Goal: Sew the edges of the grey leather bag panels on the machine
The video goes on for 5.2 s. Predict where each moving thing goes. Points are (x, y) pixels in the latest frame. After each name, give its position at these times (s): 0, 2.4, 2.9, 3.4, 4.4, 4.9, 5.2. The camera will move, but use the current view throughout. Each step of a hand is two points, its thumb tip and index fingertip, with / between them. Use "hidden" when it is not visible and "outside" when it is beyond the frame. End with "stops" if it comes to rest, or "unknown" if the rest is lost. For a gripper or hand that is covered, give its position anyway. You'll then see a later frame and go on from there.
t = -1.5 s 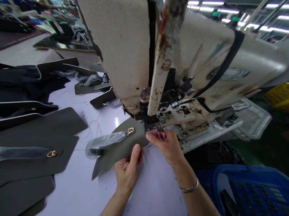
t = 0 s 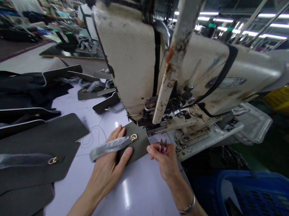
grey leather bag panel with wrapped handle: (128, 145) (103, 141) (105, 144) (111, 154) (147, 164) (148, 159) (151, 158)
pink-handled thread snips: (163, 147) (149, 139) (147, 138) (148, 139) (159, 139) (158, 134) (158, 134)
right hand: (148, 147)/(150, 156) (138, 131)/(134, 139) (139, 129)/(136, 141) (140, 130)/(137, 142) (144, 140)/(146, 146) (142, 134)/(147, 136) (142, 134)/(146, 140)

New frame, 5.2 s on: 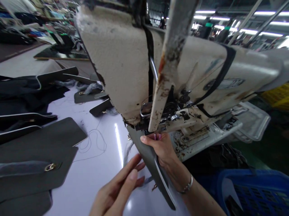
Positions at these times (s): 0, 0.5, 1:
grey leather bag panel with wrapped handle: (150, 162) (149, 170) (143, 164)
pink-handled thread snips: (157, 136) (155, 137) (164, 145)
left hand: (133, 168)/(133, 158) (142, 157)/(142, 151) unknown
right hand: (140, 138)/(145, 143) (141, 138)/(144, 147) (147, 159)/(147, 149)

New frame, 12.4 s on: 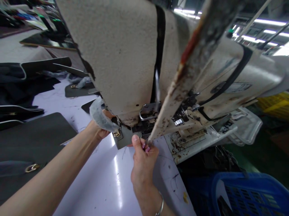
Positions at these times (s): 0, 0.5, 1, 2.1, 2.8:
grey leather bag panel with wrapped handle: hidden (111, 118) (100, 115) (93, 158) (76, 161)
pink-handled thread snips: hidden (142, 143) (144, 142) (153, 142) (154, 142)

